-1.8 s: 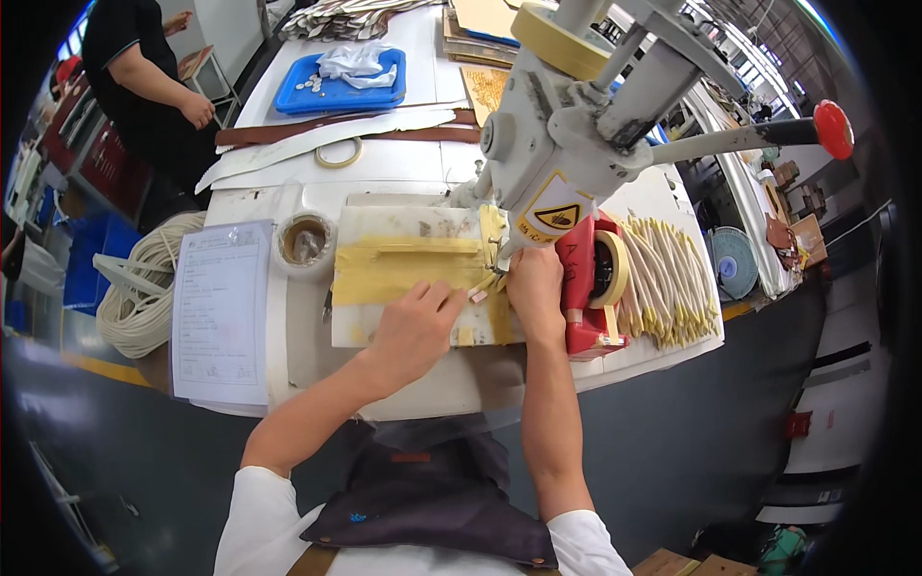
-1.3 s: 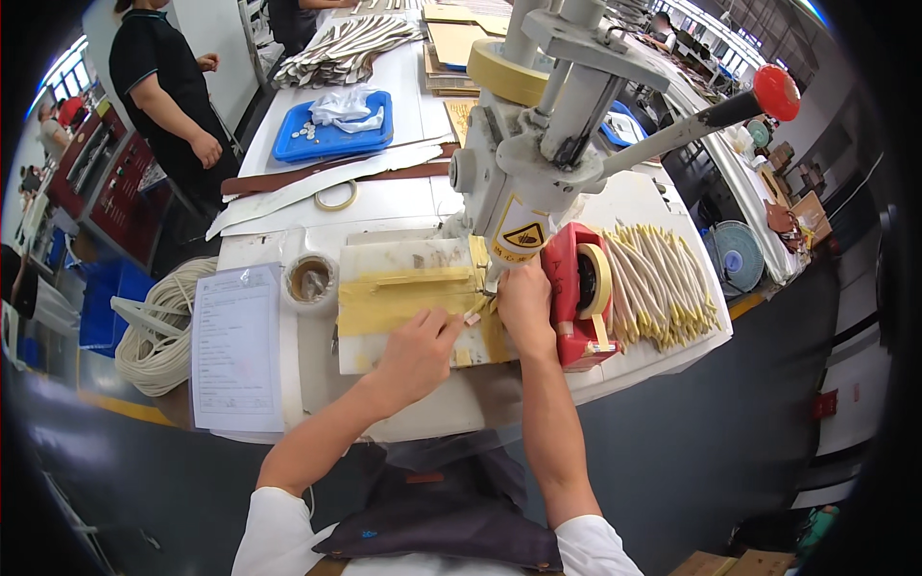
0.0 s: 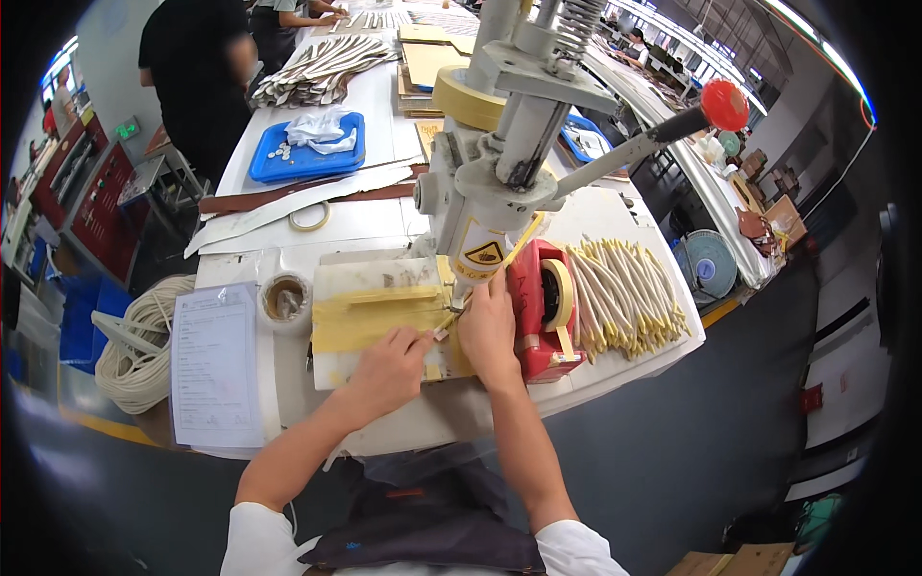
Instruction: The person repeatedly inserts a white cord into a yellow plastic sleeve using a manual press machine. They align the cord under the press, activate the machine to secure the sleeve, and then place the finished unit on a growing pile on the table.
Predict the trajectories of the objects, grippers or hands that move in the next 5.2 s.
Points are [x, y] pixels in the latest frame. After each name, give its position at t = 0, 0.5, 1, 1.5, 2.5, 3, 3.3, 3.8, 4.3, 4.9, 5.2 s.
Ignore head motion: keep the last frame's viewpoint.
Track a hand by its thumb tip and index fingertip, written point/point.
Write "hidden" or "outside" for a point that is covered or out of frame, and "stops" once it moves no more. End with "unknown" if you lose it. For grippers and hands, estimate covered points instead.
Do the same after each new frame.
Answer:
press lever with red knob: [648, 141] [650, 140] [633, 148] [592, 292] [639, 146] stops
short white cord piece with yellow tips: [507, 262] [477, 296] [477, 296] [477, 296] [481, 290] [479, 292] [516, 365] [662, 290] hidden hidden hidden
long white cord: [441, 328] [440, 328] [436, 329] [438, 332] [382, 366] [392, 381] [365, 403] [368, 415] [421, 439] [360, 359] [367, 355]
left hand: [417, 361]/[430, 336] [416, 362]/[430, 336] [413, 363]/[425, 335] [414, 364]/[427, 335] [376, 371]/[375, 361] [387, 381]/[398, 383] [363, 396]/[381, 395] [372, 422]/[384, 416] [417, 455]/[422, 438] [298, 374]/[298, 363] [310, 371]/[305, 364]
right hand: [475, 307]/[479, 278] [757, 61]/[697, 38] [752, 43]/[724, 64] [676, 406]/[637, 404] [472, 330]/[465, 304] [472, 319]/[471, 311] [512, 400]/[526, 401] [664, 302]/[666, 296] [431, 441]/[425, 428] [431, 364]/[435, 357] [441, 358]/[443, 350]

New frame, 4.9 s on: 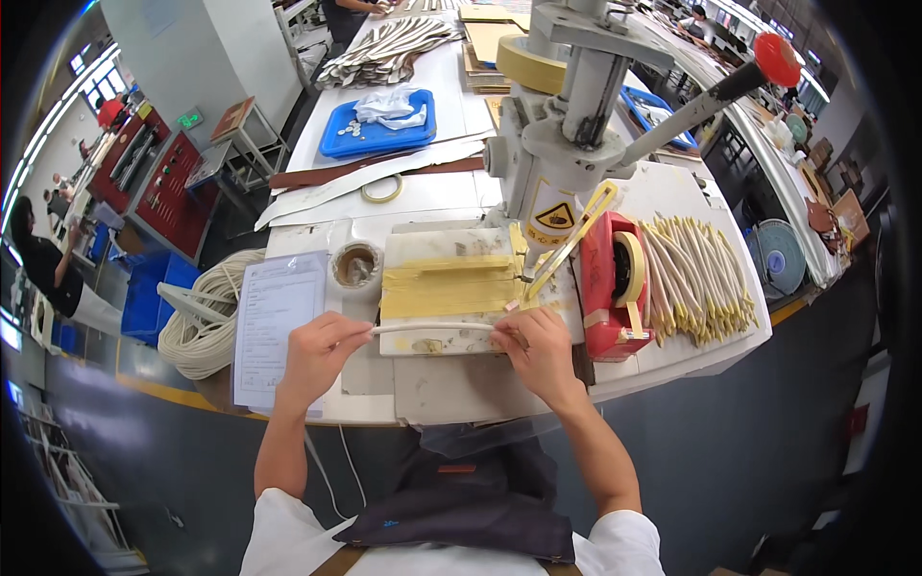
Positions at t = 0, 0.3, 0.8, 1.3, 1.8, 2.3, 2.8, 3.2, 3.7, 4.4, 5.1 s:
long white cord: [429, 325] [437, 322] [438, 330] [438, 330] [418, 327] [510, 357] [542, 339] [585, 360] [587, 380] [594, 405] [594, 429]
piece of yellow masking tape: hidden hidden hidden hidden hidden [632, 322] [621, 359] [571, 420] [526, 412] [531, 438] [544, 453]
left hand: [365, 337]/[366, 327] [378, 337]/[374, 329] [373, 340]/[373, 335] [375, 340]/[376, 334] [360, 350]/[359, 347] [442, 404]/[448, 410] [470, 383]/[480, 384] [501, 398]/[511, 396] [511, 418]/[522, 406] [531, 446]/[522, 429] [534, 466]/[534, 487]
right hand: [501, 335]/[505, 328] [511, 330]/[514, 322] [516, 331]/[518, 320] [517, 331]/[519, 322] [592, 352]/[606, 326] [636, 312]/[626, 322] [623, 357]/[616, 368] [576, 415]/[579, 417] [525, 420]/[541, 425] [538, 441]/[549, 430] [532, 449]/[535, 418]

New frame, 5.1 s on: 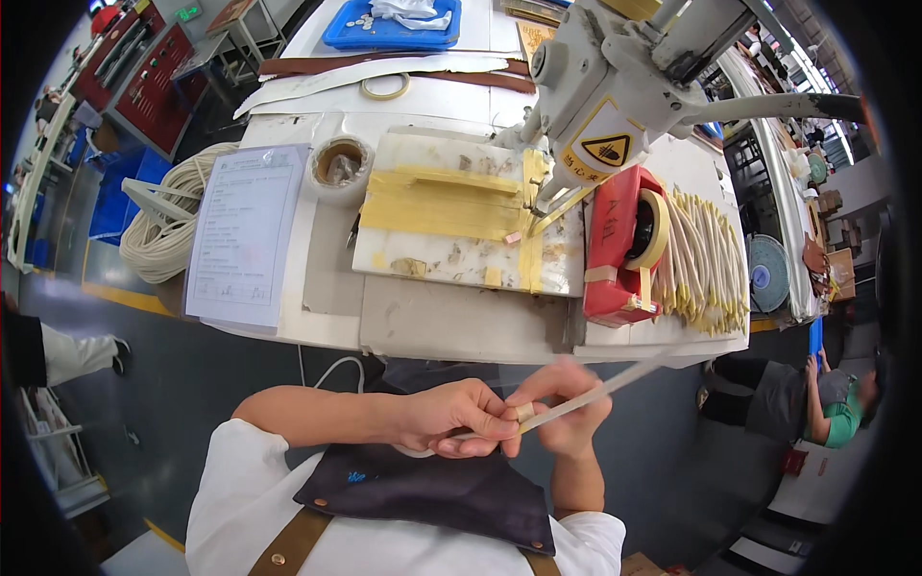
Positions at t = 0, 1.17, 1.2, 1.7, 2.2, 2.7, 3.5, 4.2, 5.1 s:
long white cord: [583, 399] [571, 431] [571, 436] [576, 408] [557, 391] [497, 408] [490, 381] [482, 349] [485, 345]
piece of yellow masking tape: [524, 415] [500, 423] [503, 427] [507, 417] [494, 391] hidden hidden hidden hidden
left hand: [512, 428]/[508, 451] [494, 433]/[480, 432] [497, 435]/[480, 442] [496, 438]/[492, 437] [467, 409]/[470, 391] [497, 414]/[488, 429] [476, 378]/[483, 386] [447, 365]/[449, 350] [439, 364]/[443, 349]
right hand: [510, 406]/[523, 374] [514, 417]/[503, 408] [515, 419]/[504, 411] [509, 395]/[520, 361] [481, 408]/[484, 390] [498, 396]/[501, 391] [537, 347]/[523, 346] [591, 331]/[595, 305] [622, 325]/[597, 297]

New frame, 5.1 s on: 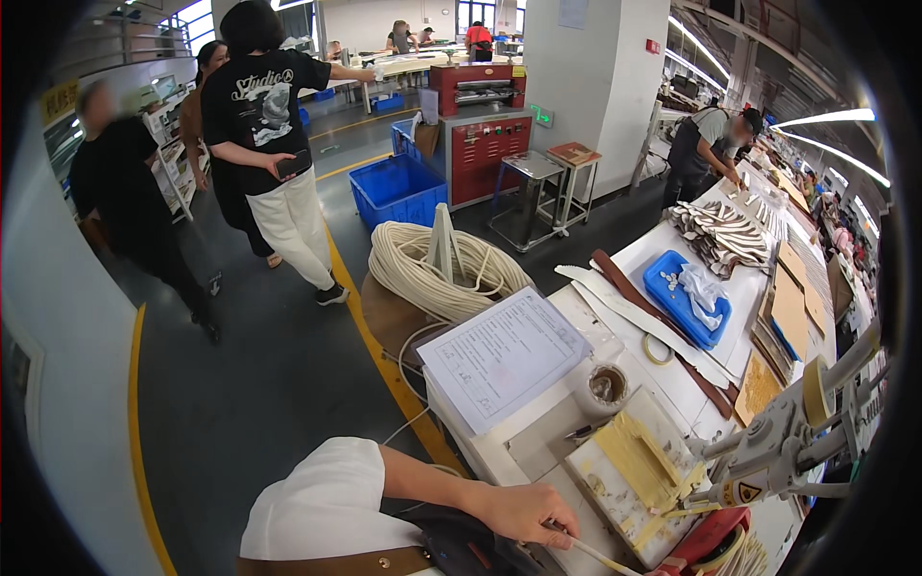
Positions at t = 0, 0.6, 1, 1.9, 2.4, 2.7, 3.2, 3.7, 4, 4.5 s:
long white cord: [596, 554] [592, 553] [592, 553] [592, 552] [592, 552] [592, 552] [586, 548] [577, 540] stops
right hand: outside/[666, 570] outside/[654, 574] outside outside/[661, 569] outside/[656, 574] outside/[658, 571] outside/[654, 574] outside outside outside/[649, 574]

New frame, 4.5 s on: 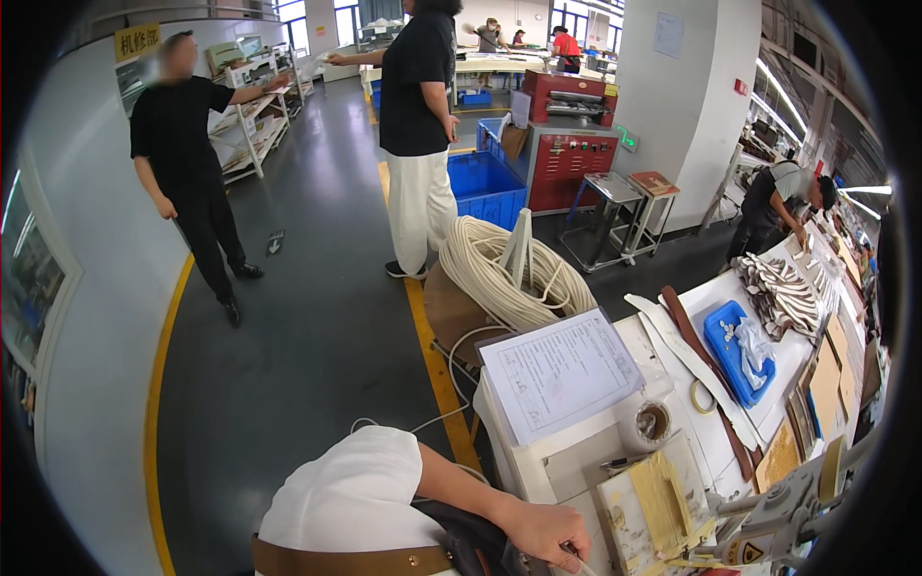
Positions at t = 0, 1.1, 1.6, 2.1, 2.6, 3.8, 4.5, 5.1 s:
long white cord: [585, 567] [587, 562] [589, 568] outside [610, 541] [644, 534] [650, 545] [655, 547]
piece of yellow masking tape: hidden hidden hidden [574, 564] [586, 517] [629, 525] [650, 545] [660, 550]
left hand: [575, 570]/[566, 571] [579, 566]/[577, 562] [573, 563]/[583, 557] [567, 552]/[576, 549] [565, 504]/[568, 503] [619, 521]/[627, 518] [632, 538]/[637, 535] [644, 539]/[650, 542]
right hand: outside outside outside outside outside/[637, 561] [685, 560]/[695, 561] [682, 558]/[687, 558] [676, 560]/[681, 559]

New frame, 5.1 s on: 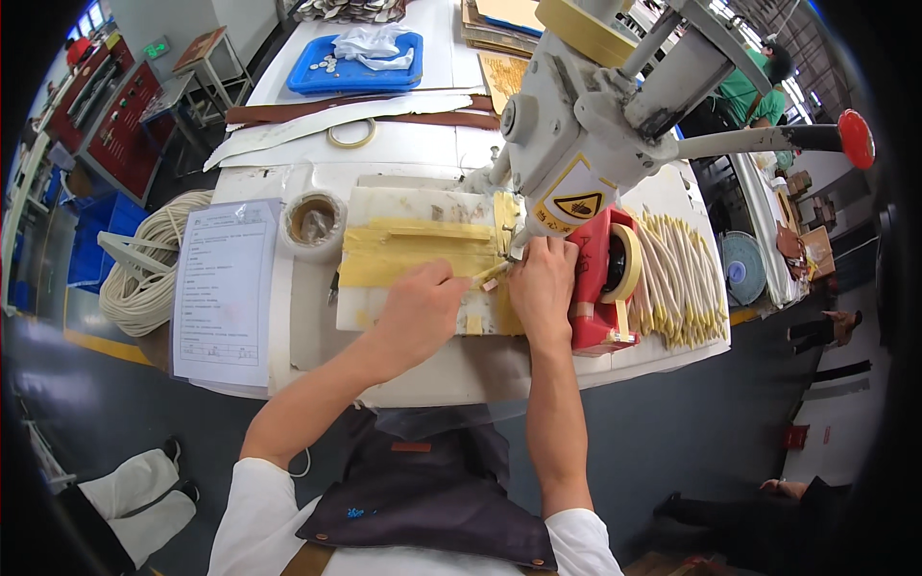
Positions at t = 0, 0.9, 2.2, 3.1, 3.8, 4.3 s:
right hand: [526, 254]/[529, 247] [519, 262]/[529, 244] [496, 250]/[516, 224] [510, 261]/[523, 238] [514, 264]/[528, 238] [549, 322]/[556, 283]

